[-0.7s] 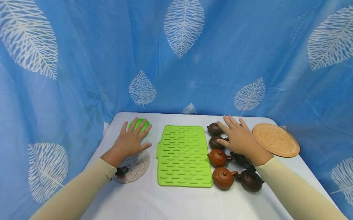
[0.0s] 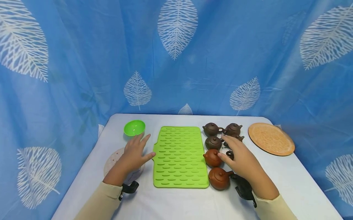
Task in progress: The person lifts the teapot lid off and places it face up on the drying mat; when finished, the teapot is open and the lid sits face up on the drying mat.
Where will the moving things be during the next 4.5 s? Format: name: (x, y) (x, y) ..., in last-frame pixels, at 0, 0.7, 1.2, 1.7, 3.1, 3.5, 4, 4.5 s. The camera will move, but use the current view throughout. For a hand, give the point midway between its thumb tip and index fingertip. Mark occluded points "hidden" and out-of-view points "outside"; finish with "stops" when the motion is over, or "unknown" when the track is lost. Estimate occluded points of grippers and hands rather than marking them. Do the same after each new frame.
reddish-brown clay teapot lid: (220, 176) (220, 176) (220, 176) (219, 176) (210, 170) (204, 171) (192, 169) (179, 169)
left hand: (153, 144) (158, 155) (160, 161) (160, 163) unknown
right hand: (221, 146) (220, 166) (218, 176) (220, 176) (215, 173) (208, 174) (195, 170) (180, 171)

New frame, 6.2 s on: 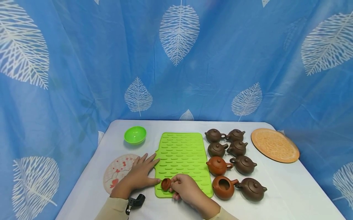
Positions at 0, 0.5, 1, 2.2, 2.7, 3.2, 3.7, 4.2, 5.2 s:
right hand: (171, 187) (172, 186) (180, 179) (234, 173) (249, 181) (254, 186) (255, 186) (255, 186) (258, 185)

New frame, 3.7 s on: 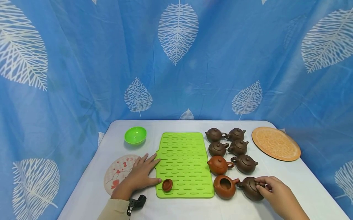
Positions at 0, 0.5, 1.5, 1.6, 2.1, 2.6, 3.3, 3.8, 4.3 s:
dark brown clay teapot lid: (255, 185) (255, 185) (254, 183) (253, 183) (249, 177) (241, 172) (227, 167) (214, 167) (201, 169)
right hand: (257, 185) (257, 185) (259, 184) (258, 183) (254, 176) (242, 171) (227, 166) (213, 166) (203, 170)

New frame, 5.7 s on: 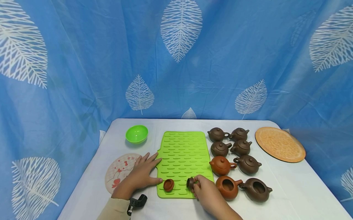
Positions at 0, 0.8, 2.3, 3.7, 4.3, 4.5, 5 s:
reddish-brown clay teapot lid: (221, 163) (221, 163) (221, 163) (222, 161) (223, 155) (225, 154) (227, 155)
right hand: (193, 185) (195, 184) (224, 157) (224, 161) (228, 157) (229, 157) (231, 155)

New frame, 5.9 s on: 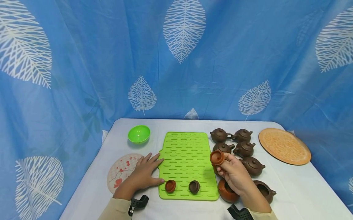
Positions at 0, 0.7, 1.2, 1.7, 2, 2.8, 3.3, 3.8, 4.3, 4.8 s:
reddish-brown clay teapot lid: (217, 158) (197, 156) (185, 155) (175, 159) (172, 163) (172, 169) stops
right hand: (218, 157) (200, 157) (188, 157) (178, 160) (176, 165) (177, 173) (176, 172) (177, 170) (180, 166) (194, 155)

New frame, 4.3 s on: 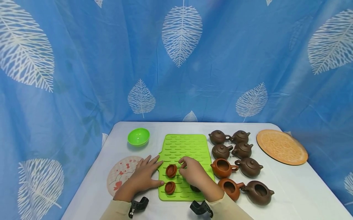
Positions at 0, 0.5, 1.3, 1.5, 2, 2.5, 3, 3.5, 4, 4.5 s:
dark brown clay teapot lid: (251, 164) (251, 164) (251, 164) (251, 164) (251, 164) (252, 163) (251, 163) (249, 160) (252, 156) (255, 153)
right hand: (179, 167) (193, 156) (228, 151) (236, 152) (249, 156) (253, 160) (254, 162) (254, 159) (254, 158) (257, 155)

